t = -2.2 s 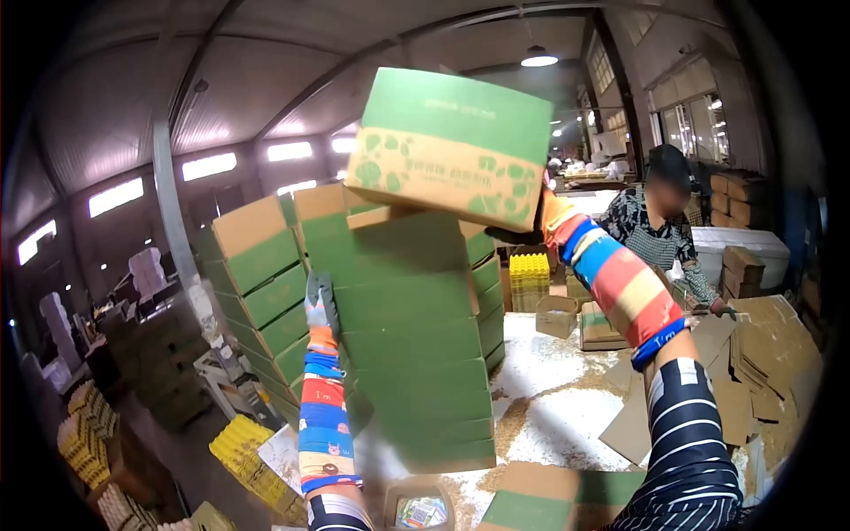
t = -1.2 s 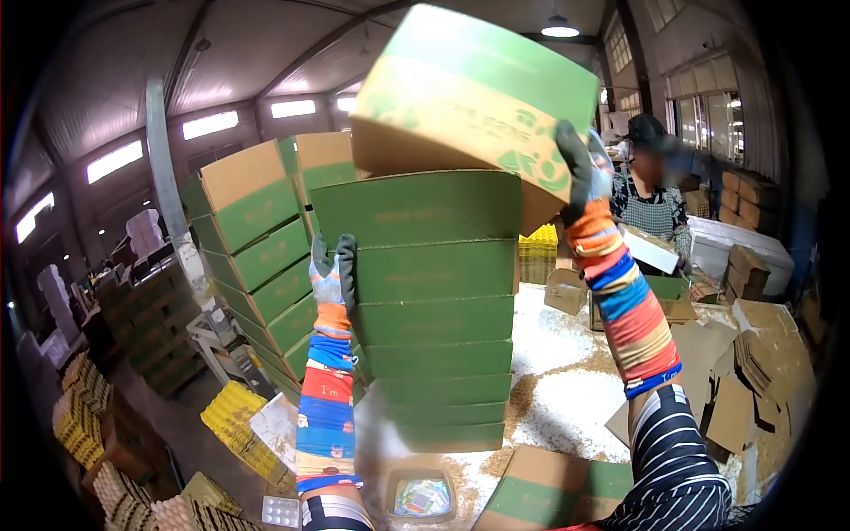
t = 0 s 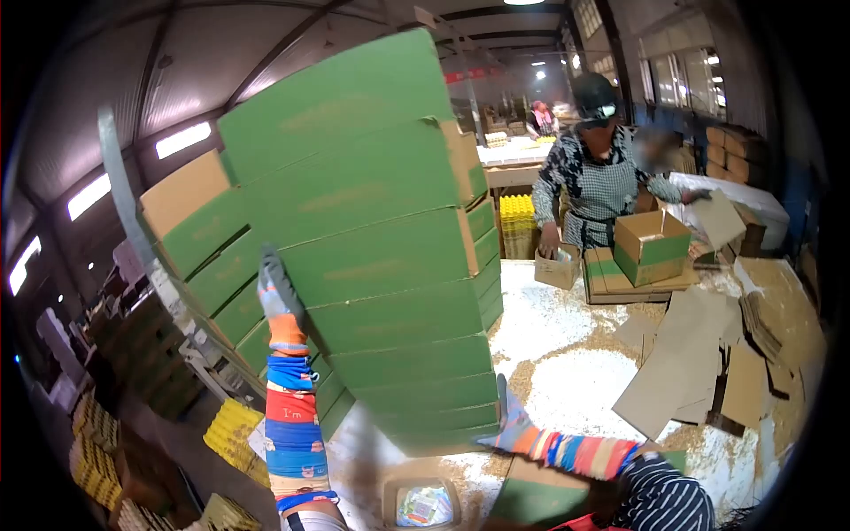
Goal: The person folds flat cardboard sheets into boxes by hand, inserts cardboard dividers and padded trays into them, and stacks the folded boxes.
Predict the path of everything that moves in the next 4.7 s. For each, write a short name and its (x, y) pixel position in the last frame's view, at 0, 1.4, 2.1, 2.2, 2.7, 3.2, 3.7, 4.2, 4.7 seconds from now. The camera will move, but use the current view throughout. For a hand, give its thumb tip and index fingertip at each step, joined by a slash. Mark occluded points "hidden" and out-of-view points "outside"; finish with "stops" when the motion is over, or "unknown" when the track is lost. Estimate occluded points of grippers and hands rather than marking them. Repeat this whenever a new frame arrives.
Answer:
green and brown printed box: (339, 113) (368, 143) stops
stack of green boxes: (392, 305) (409, 311) stops
small carton of leaflets: (422, 502) (463, 512) (611, 528) (594, 529) outside outside outside outside outside
green and brown folding box: (564, 491) (564, 491) (564, 491) (720, 493) (511, 512) (466, 489) (514, 372) (688, 395) hidden
left hand: (270, 261)/(271, 246) (457, 498)/(459, 486) (597, 526)/(565, 519) outside/(549, 530) outside outside outside (665, 523)/(642, 518) unknown
right hand: (474, 432)/(484, 378) (567, 528)/(577, 514) unknown

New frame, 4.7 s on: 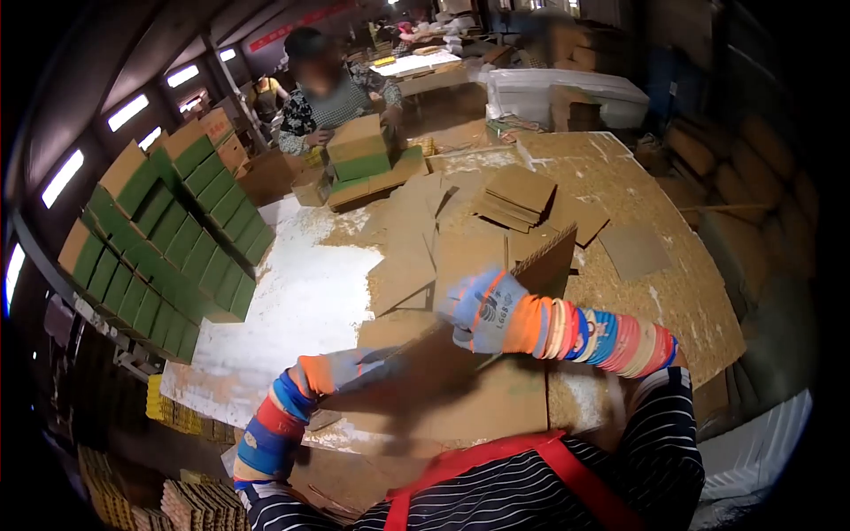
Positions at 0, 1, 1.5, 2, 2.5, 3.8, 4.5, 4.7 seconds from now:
green and brown folding box: (471, 312) (447, 349) (445, 378) (456, 353) (460, 369) (461, 408) (453, 353) (452, 353)
foam tray padded with husks: hidden (650, 385) (650, 385) (650, 385) (655, 371) (446, 344) (440, 360) (431, 362)
left hand: (392, 370)/(403, 358) (416, 352)/(407, 314) (410, 363)/(358, 315) (407, 384)/(404, 354) (388, 323)/(385, 288) (388, 314)/(395, 305) (397, 315)/(396, 304) (349, 344)/(355, 333)
right hand: (461, 330)/(458, 315) (505, 343)/(494, 332) (483, 395)/(480, 349) (501, 407)/(529, 364) (654, 395)/(676, 404) (522, 361)/(515, 336) (480, 378)/(485, 333) (465, 372)/(486, 346)

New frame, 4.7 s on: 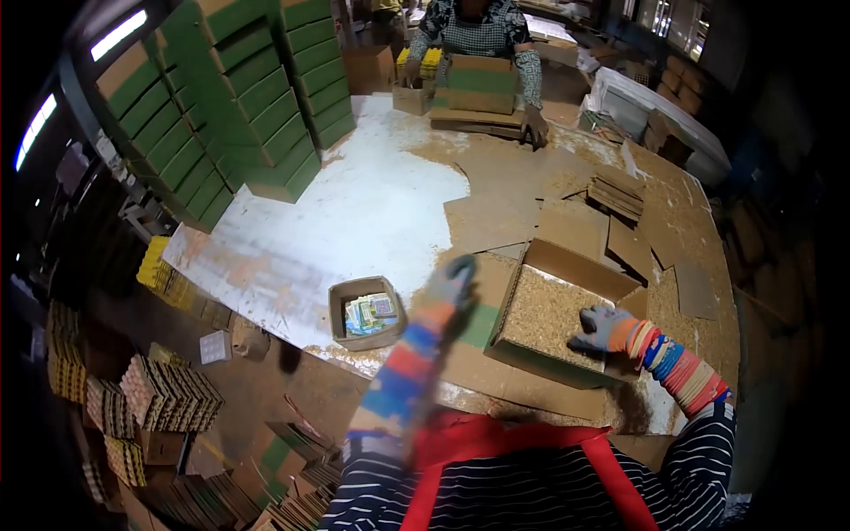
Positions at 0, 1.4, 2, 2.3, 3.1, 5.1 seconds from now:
green and brown folding box: (564, 316) (622, 318) (578, 323) (576, 319) (439, 189) (412, 195)
foam tray padded with husks: (555, 319) (622, 323) hidden hidden hidden hidden
brown cardboard divider: hidden (598, 247) (577, 327) (574, 322) (446, 178) (420, 191)
green and brown folding box: (498, 339) (498, 339) (498, 339) (498, 339) (498, 339) (559, 297)
left hand: (469, 269)/(471, 260) (505, 251)/(488, 208) (591, 348)/(604, 310) (508, 273)/(516, 248) (392, 284)/(381, 268) (535, 323)/(539, 308)
right hand: (575, 339)/(589, 321) (667, 275)/(658, 269) (617, 350)/(609, 342) (661, 333)/(650, 322) (489, 208)/(475, 208) (602, 371)/(596, 317)

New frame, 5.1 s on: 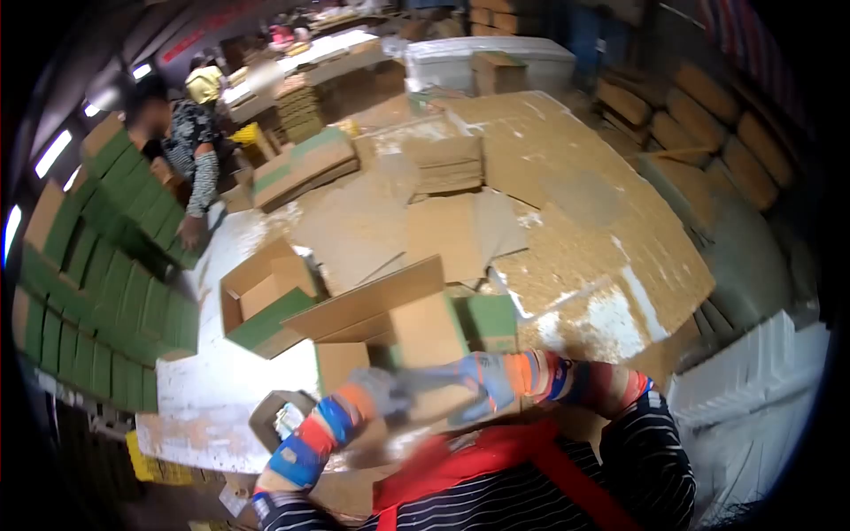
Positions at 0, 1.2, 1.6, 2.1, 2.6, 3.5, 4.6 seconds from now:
green and brown folding box: (392, 352) (408, 364) (389, 355) (388, 347) (388, 351) (425, 351) (438, 338)
foam tray padded with husks: (558, 272) (558, 272) (558, 272) (544, 290) (542, 296) (494, 218) (435, 354)
left hand: (396, 378)/(396, 359) (329, 372)/(307, 335) (322, 365)/(307, 317) (319, 370)/(298, 327) (318, 369)/(299, 328) (347, 339)/(328, 315) (273, 411)/(268, 406)
right hand: (466, 409)/(431, 358) (497, 382)/(488, 344) (545, 337)/(547, 319) (543, 287)/(554, 272) (541, 279)/(554, 260) (553, 219)/(534, 196) (484, 359)/(480, 350)

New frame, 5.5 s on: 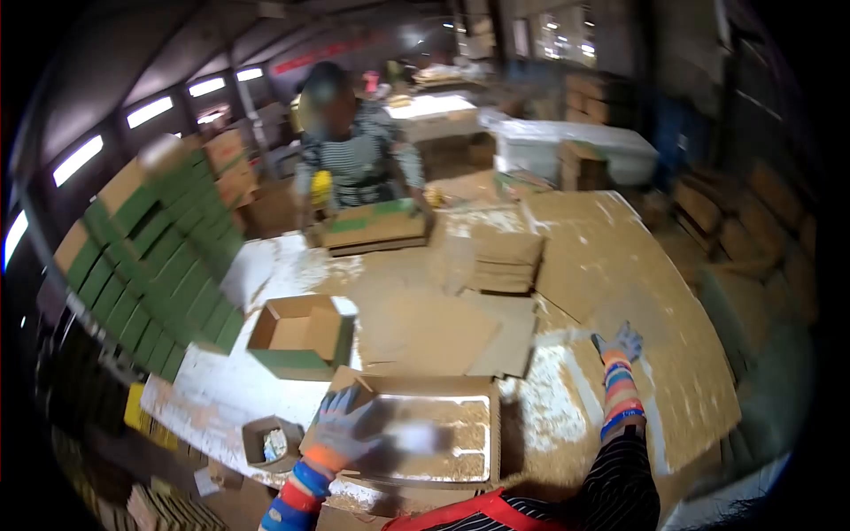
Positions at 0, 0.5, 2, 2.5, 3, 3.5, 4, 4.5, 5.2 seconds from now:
green and brown folding box: (418, 431) (418, 431) (442, 434) (352, 300) (291, 329) (285, 317) stops
small printed leaflet: (414, 437) (441, 467) hidden hidden hidden hidden hidden hidden hidden
brown cardboard divider: (624, 316) (582, 335) (438, 440) (363, 290) (295, 318) (278, 318) stops
green and brown folding box: (354, 428) (354, 428) (354, 428) (354, 428) (354, 428) (398, 426) (468, 438) (402, 408) (367, 428)
left hand: (380, 438)/(372, 399) (369, 431)/(358, 412) (404, 445)/(400, 420) (242, 350)/(239, 341) (259, 350)/(273, 347) (296, 406)/(286, 380) (508, 507)/(522, 486) (328, 381)/(325, 359) (270, 413)/(260, 381)
right hand: (596, 337)/(629, 323) (598, 342)/(603, 332) (486, 436)/(484, 426) (401, 321)/(382, 317) (334, 320)/(336, 315) (371, 427)/(380, 397) (431, 485)/(432, 452) (397, 427)/(399, 396) (399, 439)/(387, 424)

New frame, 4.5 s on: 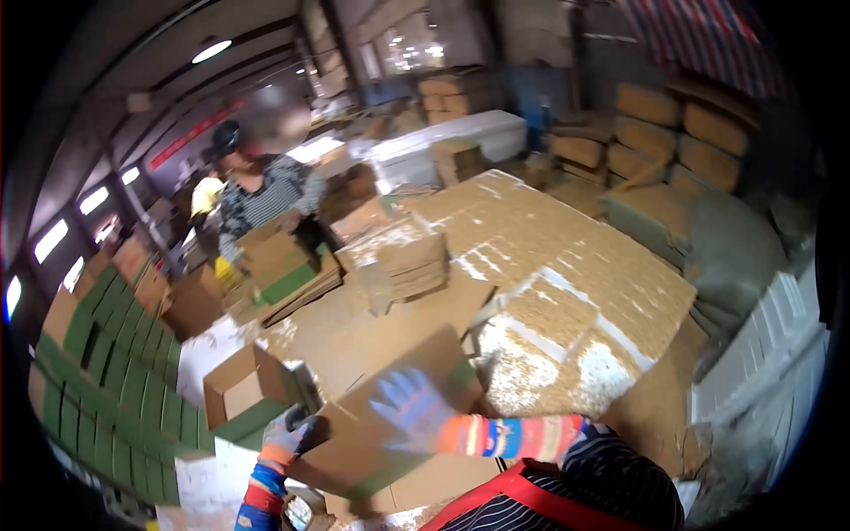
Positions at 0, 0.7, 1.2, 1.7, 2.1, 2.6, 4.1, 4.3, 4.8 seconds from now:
green and brown folding box: (385, 418) (366, 450) (376, 465) (393, 439) (398, 447) (408, 454) (413, 449) stops
foam tray padded with husks: (547, 316) (547, 316) (547, 316) (547, 316) (540, 318) (512, 385) (420, 452) stops
brown cardboard divider: (452, 295) (452, 295) (452, 295) (452, 295) (452, 295) (452, 295) (452, 295) (452, 295) (453, 314)
left hand: (312, 422)/(300, 406) (278, 471)/(255, 448) (331, 479)/(330, 466) (330, 475)/(306, 460) (335, 457)/(315, 426) (346, 459)/(326, 436) (311, 468)/(306, 461) (308, 509)/(293, 509) (286, 511)/(275, 508)
right hand: (388, 427)/(375, 397) (396, 440)/(380, 433) (407, 456)/(384, 418) (465, 439)/(453, 403) (524, 354)/(530, 331) (524, 375)/(521, 357) (443, 451)/(449, 436) (447, 453)/(447, 442) (463, 314)/(450, 307)

